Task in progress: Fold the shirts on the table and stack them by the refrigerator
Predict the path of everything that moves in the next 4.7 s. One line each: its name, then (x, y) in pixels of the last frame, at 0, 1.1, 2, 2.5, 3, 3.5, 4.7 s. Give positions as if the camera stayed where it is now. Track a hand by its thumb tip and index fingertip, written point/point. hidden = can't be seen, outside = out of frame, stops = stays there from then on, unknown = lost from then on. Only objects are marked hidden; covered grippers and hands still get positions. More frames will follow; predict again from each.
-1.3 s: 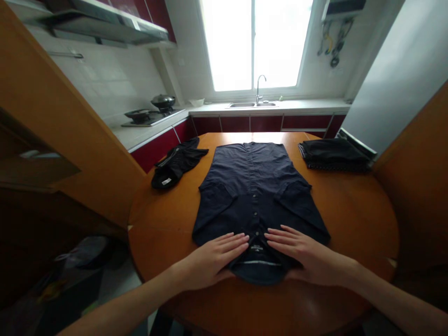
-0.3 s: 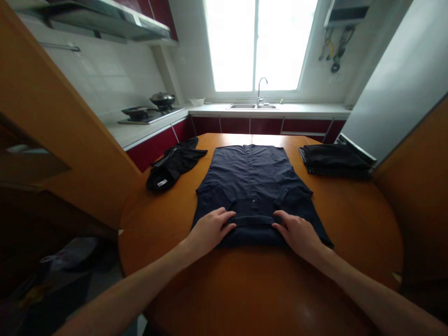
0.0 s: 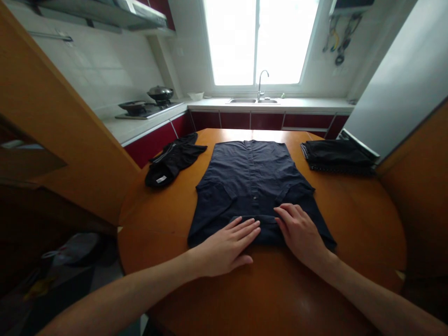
left hand: (253, 264)/(265, 233) (237, 285)/(256, 256) (245, 240)/(255, 220) (249, 264)/(260, 229) (220, 263)/(227, 233) (228, 248)/(234, 218) (244, 260)/(254, 226)
right hand: (278, 219)/(274, 211) (283, 270)/(277, 268) (278, 225)/(273, 214) (263, 253)/(258, 220) (281, 253)/(284, 219) (275, 256)/(263, 227) (277, 261)/(264, 226)

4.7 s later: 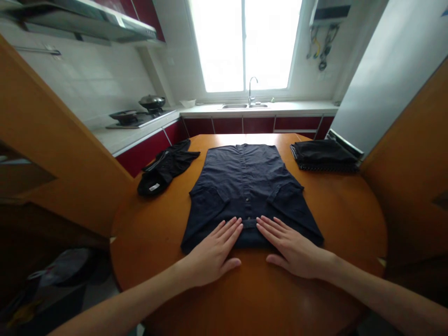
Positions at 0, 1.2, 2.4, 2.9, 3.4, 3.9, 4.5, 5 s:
navy button-up shirt: (247, 194) (245, 184) (243, 176) (241, 174) (242, 171) stops
left hand: (238, 260)/(246, 226) (226, 225)/(235, 222) (230, 176)/(220, 184) (229, 171)/(221, 179) (225, 168)/(219, 174) (213, 168)/(210, 174) (213, 168)/(210, 174) (233, 169)/(236, 164)
right hand: (269, 258)/(256, 225) (269, 222)/(266, 224) (256, 177)/(256, 181) (253, 170)/(253, 174) (256, 167)/(258, 169) (272, 165)/(280, 171) (259, 164)/(259, 169) (253, 162)/(251, 160)

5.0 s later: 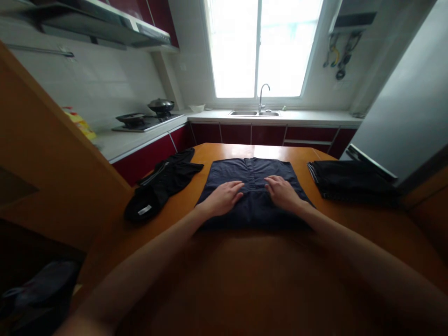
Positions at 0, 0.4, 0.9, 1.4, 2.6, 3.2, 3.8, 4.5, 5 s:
navy button-up shirt: (252, 194) (253, 196) (253, 198) (255, 242) (255, 231) (255, 233) (255, 231) (257, 239) (255, 239)
left hand: (242, 196)/(246, 187) (243, 208)/(243, 193) (199, 229)/(217, 218) (163, 302)/(192, 277) (217, 212)/(217, 208) (236, 269)/(240, 237) (242, 237)/(244, 214) (236, 307)/(256, 285) (162, 277)/(190, 268)
right hand: (266, 187)/(263, 182) (271, 204)/(274, 191) (311, 231)/(294, 219) (351, 306)/(319, 287) (292, 214)/(289, 211) (286, 250)/(288, 224) (272, 236)/(275, 214) (281, 285)/(269, 254) (356, 287)/(325, 275)

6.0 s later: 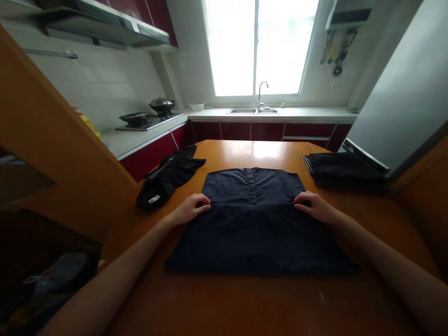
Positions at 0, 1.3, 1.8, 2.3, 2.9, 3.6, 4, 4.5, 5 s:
navy button-up shirt: (255, 222) (254, 218) (254, 222) (254, 219) (257, 231) (257, 236) (258, 233) (258, 234) (257, 228)
left hand: (212, 206)/(210, 208) (207, 190)/(205, 181) (218, 176)/(213, 173) (217, 168)/(215, 164) (184, 233)/(199, 230) (193, 256)/(213, 242) (228, 256)/(227, 261) (242, 228)/(246, 229) (252, 221)/(248, 202)
right hand: (295, 205)/(295, 206) (294, 189)/(290, 183) (285, 176)/(287, 173) (288, 169)/(290, 167) (321, 231)/(307, 233) (320, 255)/(303, 242) (288, 256)/(291, 260) (285, 251)/(292, 258) (262, 215)/(268, 199)

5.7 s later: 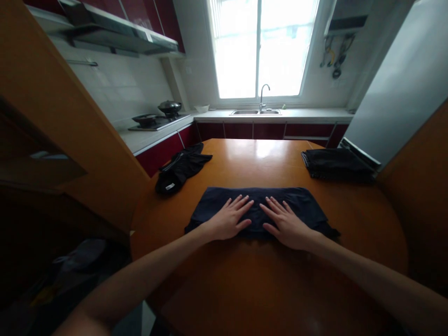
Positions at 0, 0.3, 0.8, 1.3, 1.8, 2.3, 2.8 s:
navy button-up shirt: (258, 211) (260, 212) (255, 213) (253, 212) (254, 212) (252, 213) (248, 212)
left hand: (249, 221)/(253, 202) (238, 245)/(250, 226) (258, 202)/(260, 190) stops
right hand: (265, 223)/(261, 205) (285, 252)/(278, 226) (271, 199)/(273, 187) (311, 200)/(314, 200) (320, 212)/(316, 209) (322, 215)/(319, 211) (281, 193)/(278, 182)

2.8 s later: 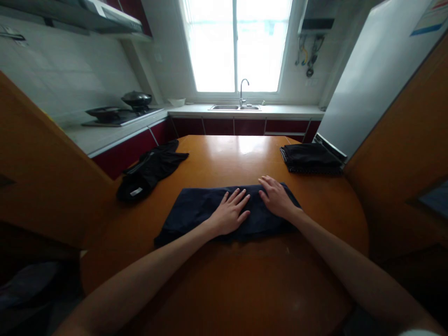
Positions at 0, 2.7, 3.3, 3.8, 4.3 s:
left hand: (248, 212)/(250, 197) (205, 172)/(216, 174) (206, 196)/(209, 190) (206, 196)/(202, 188) (197, 191)/(195, 195)
right hand: (261, 191)/(258, 180) (208, 172)/(211, 172) (236, 175)/(232, 177) (233, 177)/(230, 179) (235, 179)/(233, 181)

